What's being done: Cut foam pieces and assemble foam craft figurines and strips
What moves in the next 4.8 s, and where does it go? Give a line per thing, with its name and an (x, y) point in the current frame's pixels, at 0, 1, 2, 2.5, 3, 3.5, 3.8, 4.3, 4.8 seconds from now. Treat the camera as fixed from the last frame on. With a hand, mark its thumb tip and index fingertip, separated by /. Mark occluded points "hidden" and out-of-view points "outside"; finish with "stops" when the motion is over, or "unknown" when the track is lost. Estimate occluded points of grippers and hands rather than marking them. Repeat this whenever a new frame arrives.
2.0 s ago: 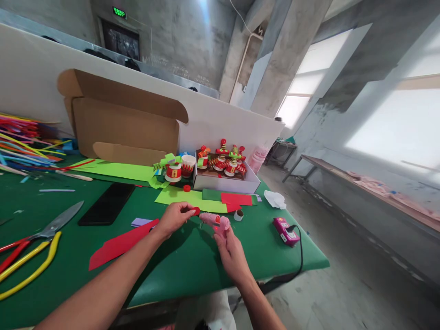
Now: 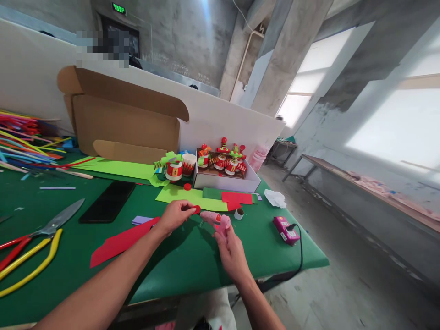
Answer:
pink hot glue gun: (219, 220) (221, 220) (217, 220) (262, 226) (269, 229) stops
small red foam circle: (197, 210) (197, 210) (197, 209) (191, 203) (167, 180) (137, 151) (149, 135) (167, 145) (170, 148)
left hand: (200, 209)/(196, 212) (200, 208)/(196, 213) (199, 209)/(196, 212) (193, 204)/(190, 202) (168, 181)/(165, 177) (140, 152)/(135, 150) (151, 136)/(149, 135) (168, 145)/(167, 146) (168, 147)/(169, 150)
right hand: (217, 233)/(214, 222) (218, 232)/(216, 224) (214, 232)/(213, 222) (257, 231)/(255, 233) (265, 228)/(274, 243) (186, 158)/(183, 154) (173, 163)/(166, 144) (166, 158)/(170, 153) (166, 156)/(168, 153)

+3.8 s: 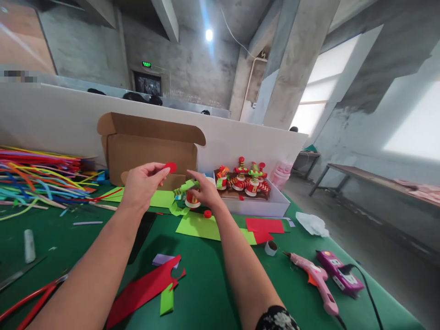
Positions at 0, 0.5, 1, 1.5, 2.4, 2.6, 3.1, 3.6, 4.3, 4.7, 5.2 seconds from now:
small red foam circle: (170, 168) (186, 174) (189, 177) (190, 178) (190, 181) (190, 180) (189, 181) (187, 180) (186, 180) (186, 179) (190, 179)
left hand: (171, 168)/(169, 167) (187, 174)/(186, 175) (187, 177)/(188, 178) (187, 177)/(189, 179) (187, 178)/(189, 181) (187, 179)/(190, 182) (187, 179)/(187, 184) (187, 181)/(186, 185) (189, 181)/(184, 182) (189, 181)/(185, 177) (189, 178)/(185, 179)
right hand: (192, 191)/(185, 172) (185, 187)/(188, 181) (185, 184)/(187, 180) (184, 184)/(188, 180) (184, 184)/(187, 180) (184, 184)/(188, 180) (183, 185)/(186, 180) (182, 185)/(185, 181) (181, 185)/(185, 181) (183, 185)/(186, 180) (185, 184)/(188, 180)

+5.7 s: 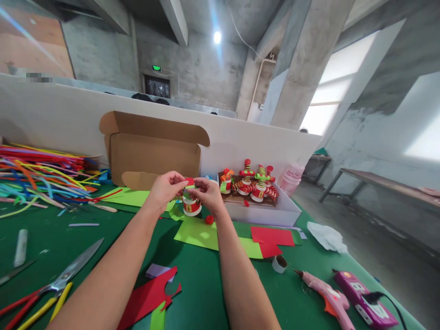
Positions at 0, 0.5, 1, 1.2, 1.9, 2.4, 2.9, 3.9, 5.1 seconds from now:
small red foam circle: (190, 182) (192, 183) (193, 183) (194, 177) (190, 183) (200, 172) (204, 173) (200, 168) (206, 169)
left hand: (193, 181)/(185, 182) (195, 182)/(187, 183) (195, 183)/(187, 183) (191, 176)/(185, 178) (184, 179)/(184, 175) (177, 179)/(180, 176) (170, 180)/(173, 177) (180, 195)/(194, 179) (178, 189)/(188, 179)
right hand: (185, 190)/(189, 182) (191, 183)/(193, 183) (191, 183)/(193, 183) (197, 177)/(194, 177) (191, 194)/(190, 183) (198, 189)/(195, 184) (196, 189)/(197, 182) (200, 185)/(202, 180) (204, 184)/(205, 182)

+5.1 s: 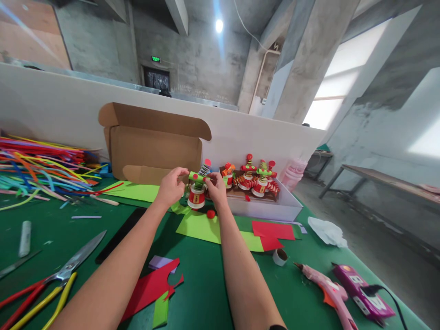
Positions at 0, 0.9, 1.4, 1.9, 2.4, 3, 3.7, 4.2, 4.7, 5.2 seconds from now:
small red foam circle: (208, 163) (203, 163) (206, 162) (251, 145) (250, 157) (242, 156) (231, 157) (226, 156) (233, 162) (242, 163)
red and green foam cup figurine: (197, 194) (197, 196) (198, 194) (233, 176) (240, 183) (234, 182) stops
left hand: (180, 183)/(189, 173) (185, 187)/(193, 172) (184, 179)/(186, 165) (179, 176)/(180, 163) (182, 178)/(184, 165) (185, 179)/(187, 168) (187, 182)/(190, 171) (189, 182)/(192, 173) (189, 182)/(194, 174) (190, 183)/(195, 176)
right hand: (206, 178)/(207, 176) (191, 192)/(201, 177) (192, 191)/(202, 176) (231, 169)/(240, 160) (237, 179)/(242, 169) (232, 179)/(236, 169) (228, 181)/(232, 172) (228, 182)/(231, 171) (230, 183)/(233, 176) (236, 178)/(240, 168)

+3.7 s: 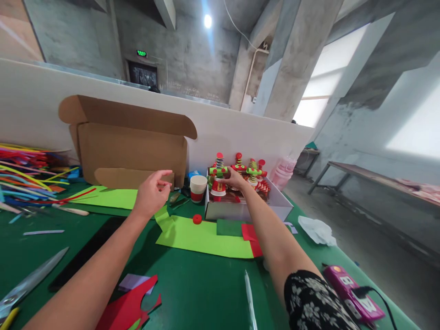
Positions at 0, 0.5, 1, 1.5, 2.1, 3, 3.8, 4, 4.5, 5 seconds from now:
small red foam circle: (219, 156) (214, 155) (221, 161) (231, 162) (228, 162) hidden (220, 153) (218, 156) (219, 157) (222, 151)
left hand: (168, 185)/(173, 173) (170, 185)/(175, 175) (171, 186)/(176, 176) (171, 186)/(178, 178) (173, 186)/(179, 178) (176, 188)/(184, 184) (184, 194)/(191, 194) (185, 193)/(192, 195) (187, 193)/(194, 195) (188, 195)/(197, 195)
right hand: (216, 182)/(221, 171) (217, 182)/(220, 171) (219, 183)/(222, 176) (225, 179)/(229, 168) (227, 175)/(229, 166) unknown

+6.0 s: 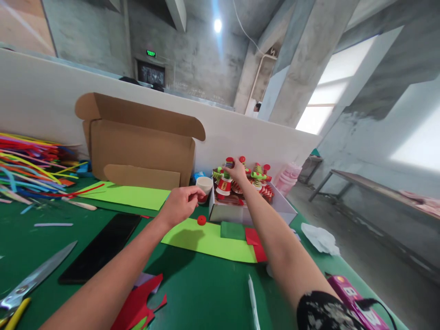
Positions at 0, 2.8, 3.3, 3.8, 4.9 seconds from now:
right hand: (222, 167)/(226, 161) (217, 187)/(224, 191) unknown

